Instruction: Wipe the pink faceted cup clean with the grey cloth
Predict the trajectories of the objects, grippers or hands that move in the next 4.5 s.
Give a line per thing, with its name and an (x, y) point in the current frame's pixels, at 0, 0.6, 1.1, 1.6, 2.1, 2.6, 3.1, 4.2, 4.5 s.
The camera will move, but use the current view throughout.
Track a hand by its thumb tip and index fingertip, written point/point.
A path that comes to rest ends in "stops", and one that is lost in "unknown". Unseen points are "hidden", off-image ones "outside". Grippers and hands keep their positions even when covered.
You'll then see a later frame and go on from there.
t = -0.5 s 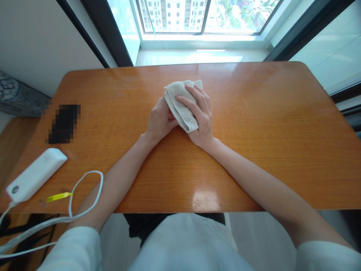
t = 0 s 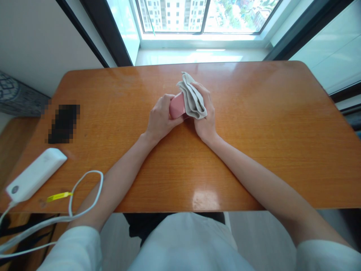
pink faceted cup: (178, 106) (179, 106) (175, 110) (171, 115) (183, 105) (182, 106) (176, 115) (184, 107) (180, 107)
grey cloth: (193, 98) (191, 97) (179, 104) (182, 102) (205, 94) (201, 92) (182, 100) (203, 92) (193, 97)
left hand: (186, 115)/(176, 102) (187, 114)/(175, 102) (177, 109)/(174, 107) (184, 112)/(175, 103) (184, 114)/(175, 101) (187, 115)/(175, 100) stops
right hand: (190, 105)/(191, 85) (188, 109)/(192, 84) (174, 125)/(163, 104) (179, 118)/(174, 98) (202, 99)/(196, 102) (198, 99)/(189, 92) (179, 115)/(176, 95) (201, 97)/(193, 92) (190, 107)/(184, 92)

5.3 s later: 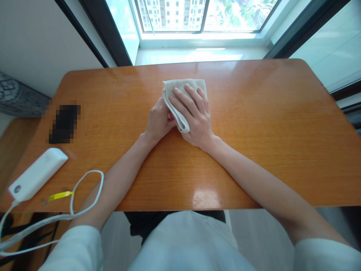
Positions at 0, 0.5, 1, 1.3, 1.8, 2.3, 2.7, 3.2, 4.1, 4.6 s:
pink faceted cup: (171, 115) (182, 106) (184, 106) (177, 107) (184, 106) (175, 112) (180, 105) (185, 105) (180, 105) (185, 104)
grey cloth: (182, 100) (198, 92) (202, 91) (188, 96) (203, 94) (182, 99) (196, 94) (203, 94) (194, 95) (205, 95)
right hand: (177, 119)/(168, 99) (196, 102)/(188, 87) (201, 96)/(193, 89) (185, 110)/(179, 93) (205, 93)/(193, 92) (182, 115)/(173, 97) (193, 103)/(185, 91) (204, 92)/(193, 92) (192, 105)/(185, 93) (207, 92)/(194, 96)

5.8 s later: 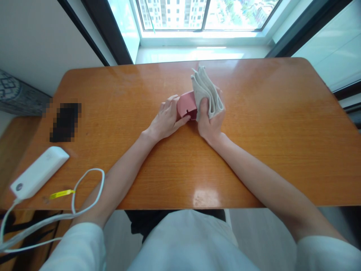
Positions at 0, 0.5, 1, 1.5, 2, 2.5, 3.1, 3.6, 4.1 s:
pink faceted cup: (187, 106) (180, 109) (185, 105) (187, 105) (184, 105) (177, 110) (172, 114) (186, 104) (180, 107)
grey cloth: (207, 92) (193, 96) (207, 92) (209, 95) (204, 92) (186, 99) (182, 102) (206, 93) (195, 95)
left hand: (190, 118)/(184, 100) (189, 116)/(181, 104) (186, 115)/(179, 103) (186, 116)/(181, 101) (187, 114)/(180, 100) (186, 114)/(179, 102) (187, 114)/(177, 106) (184, 116)/(179, 100) (186, 114)/(179, 102)
right hand: (205, 100)/(199, 87) (194, 105)/(187, 88) (205, 99)/(194, 92) (212, 90)/(199, 97) (205, 96)/(193, 92) (188, 111)/(180, 94) (182, 116)/(173, 99) (209, 91)/(196, 95) (196, 103)/(187, 91)

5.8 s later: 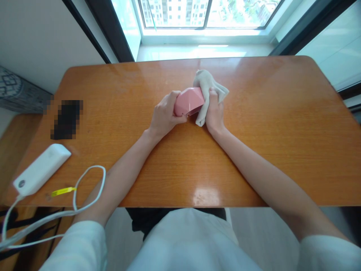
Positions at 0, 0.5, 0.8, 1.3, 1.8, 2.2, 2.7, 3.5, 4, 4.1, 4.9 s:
grey cloth: (210, 90) (183, 99) (210, 92) (180, 101) (209, 90) (228, 79) (195, 93) (189, 96) (186, 97) (188, 96) (199, 89)
left hand: (186, 113)/(182, 98) (187, 109)/(180, 104) (185, 114)/(182, 99) (188, 109)/(181, 102) (186, 114)/(180, 100) (189, 113)/(180, 101) (190, 119)/(187, 100) (189, 114)/(175, 116) (183, 107)/(176, 109) (185, 109)/(175, 112) (189, 113)/(179, 105)
right hand: (213, 87)/(200, 92) (183, 116)/(173, 97) (215, 87)/(201, 93) (178, 118)/(168, 100) (204, 90)/(196, 90) (200, 97)/(196, 78) (190, 108)/(185, 91) (178, 118)/(172, 101) (177, 123)/(167, 106) (177, 120)/(170, 101) (200, 100)/(193, 85)

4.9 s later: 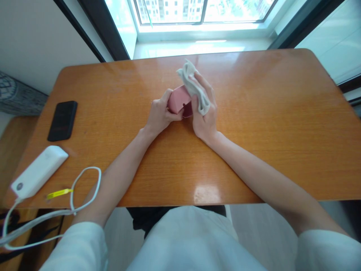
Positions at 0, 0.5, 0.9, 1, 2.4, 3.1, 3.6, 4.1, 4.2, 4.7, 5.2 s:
grey cloth: (195, 87) (194, 86) (206, 84) (188, 89) (182, 93) (182, 93) (182, 93) (184, 90) (193, 87) (191, 87) (206, 86)
left hand: (186, 111)/(176, 103) (185, 111)/(176, 104) (185, 111)/(177, 101) (186, 110)/(175, 104) (187, 108)/(172, 113) (181, 110)/(172, 114) (183, 106)/(171, 113) (186, 109)/(174, 106) (187, 110)/(175, 102) stops
right hand: (196, 98)/(189, 82) (196, 97)/(187, 85) (209, 86)/(196, 87) (190, 102)/(182, 89) (175, 115)/(166, 98) (178, 117)/(167, 98) (177, 117)/(167, 98) (184, 107)/(175, 89) (191, 99)/(182, 84) (191, 102)/(181, 89) (209, 86)/(196, 84)

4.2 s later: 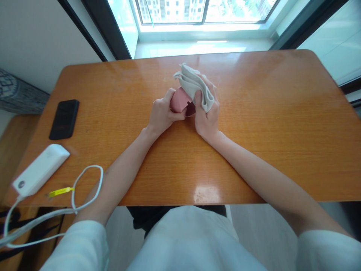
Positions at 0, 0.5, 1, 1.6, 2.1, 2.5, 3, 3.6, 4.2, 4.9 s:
pink faceted cup: (182, 102) (180, 101) (187, 99) (185, 99) (179, 102) (187, 99) (181, 103) (174, 108) (186, 99) (185, 99)
grey cloth: (195, 87) (193, 87) (208, 86) (206, 83) (189, 88) (206, 85) (184, 91) (184, 92) (206, 85) (205, 83)
right hand: (193, 99)/(184, 84) (193, 101)/(183, 89) (211, 86)/(198, 84) (208, 85)/(196, 86) (191, 103)/(181, 87) (210, 84)/(199, 87) (177, 116)/(167, 97) (180, 113)/(172, 92) (210, 85)/(197, 85) (204, 88)/(194, 86)

